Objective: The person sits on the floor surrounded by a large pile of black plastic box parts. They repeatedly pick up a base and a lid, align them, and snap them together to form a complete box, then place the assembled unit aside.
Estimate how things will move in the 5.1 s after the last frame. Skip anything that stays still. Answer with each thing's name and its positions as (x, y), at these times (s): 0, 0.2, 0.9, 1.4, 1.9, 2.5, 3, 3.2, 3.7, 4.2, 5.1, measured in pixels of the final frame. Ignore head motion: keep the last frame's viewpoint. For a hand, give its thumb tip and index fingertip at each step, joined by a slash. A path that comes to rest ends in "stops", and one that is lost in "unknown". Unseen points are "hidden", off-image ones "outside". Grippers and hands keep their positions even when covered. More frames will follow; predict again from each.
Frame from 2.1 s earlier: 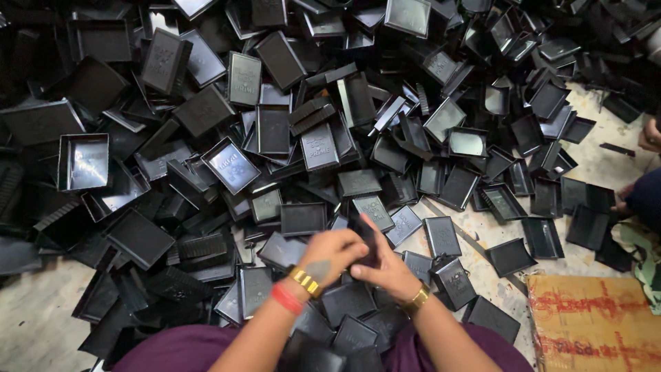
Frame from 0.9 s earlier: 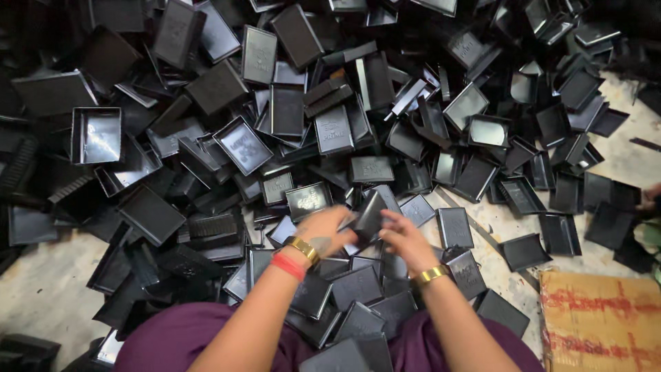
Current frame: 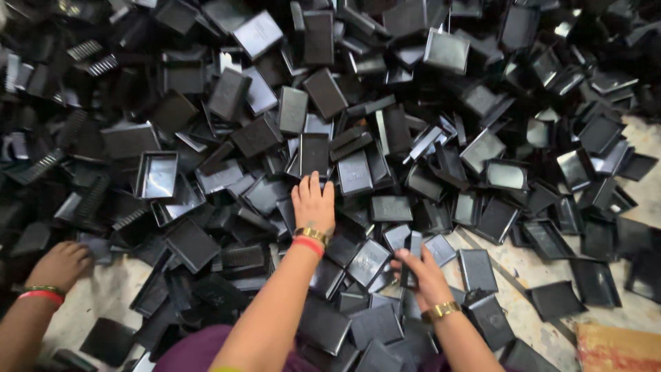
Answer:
black ribbed plastic box half: (412, 258) (413, 261) (393, 266) (402, 264) (390, 262) (390, 300) (373, 295) hidden hidden hidden hidden
black plastic box lid: hidden hidden (299, 216) (297, 222) (377, 272) hidden hidden hidden hidden hidden hidden
black embossed ribbed box half: hidden hidden hidden hidden (406, 245) (406, 245) (403, 245) (403, 240) (392, 240) (391, 239) (387, 291)
black plastic box lid: hidden hidden hidden hidden (308, 229) (308, 229) (317, 224) (319, 222) (320, 228) (368, 237) hidden
left hand: (327, 195)/(327, 182) (319, 184)/(311, 172) (287, 220)/(272, 199) (316, 237)/(286, 204) (383, 264)/(383, 262) (393, 267)/(365, 269) (322, 226)/(317, 197) (331, 243)/(313, 202) (332, 245)/(310, 207) (373, 246)/(364, 227) (367, 271)/(367, 263)
right hand: (403, 253)/(404, 244) (405, 257)/(407, 246) (389, 252)/(385, 246) (405, 251)/(399, 256) (393, 265)/(389, 244) (424, 269)/(402, 274) (401, 269)/(413, 244) (407, 250)/(416, 239) (412, 252)/(401, 241) (407, 259)/(400, 241) (441, 247)/(430, 251)

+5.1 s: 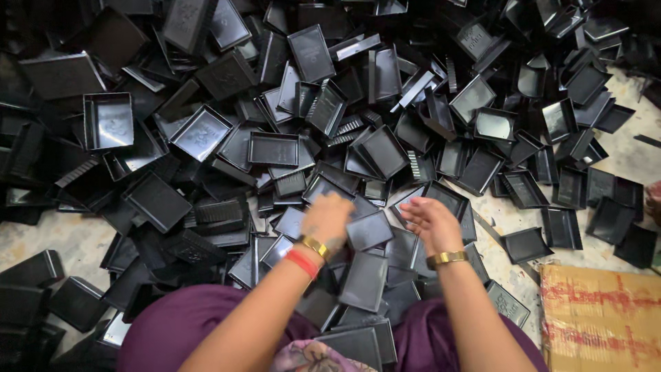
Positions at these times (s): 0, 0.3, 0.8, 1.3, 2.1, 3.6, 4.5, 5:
black ribbed plastic box half: hidden (368, 223) (410, 200) (404, 193) (372, 209) (329, 213) (356, 228) (359, 243)
glossy black plastic box tray: (382, 152) (382, 152) (382, 152) (373, 139) (371, 159) stops
left hand: (350, 224)/(349, 217) (344, 204)/(337, 200) (348, 186)/(353, 168) (366, 169)/(353, 132) (357, 220)/(340, 183) (311, 190)/(310, 184) (344, 216)/(345, 205) (340, 165)/(342, 162)
right hand: (423, 200)/(412, 203) (374, 222)/(378, 202) (426, 191)/(406, 194) (415, 192)/(404, 189) (387, 217)/(382, 201) (334, 234)/(340, 205) (375, 226)/(372, 211) (367, 214)/(363, 209)

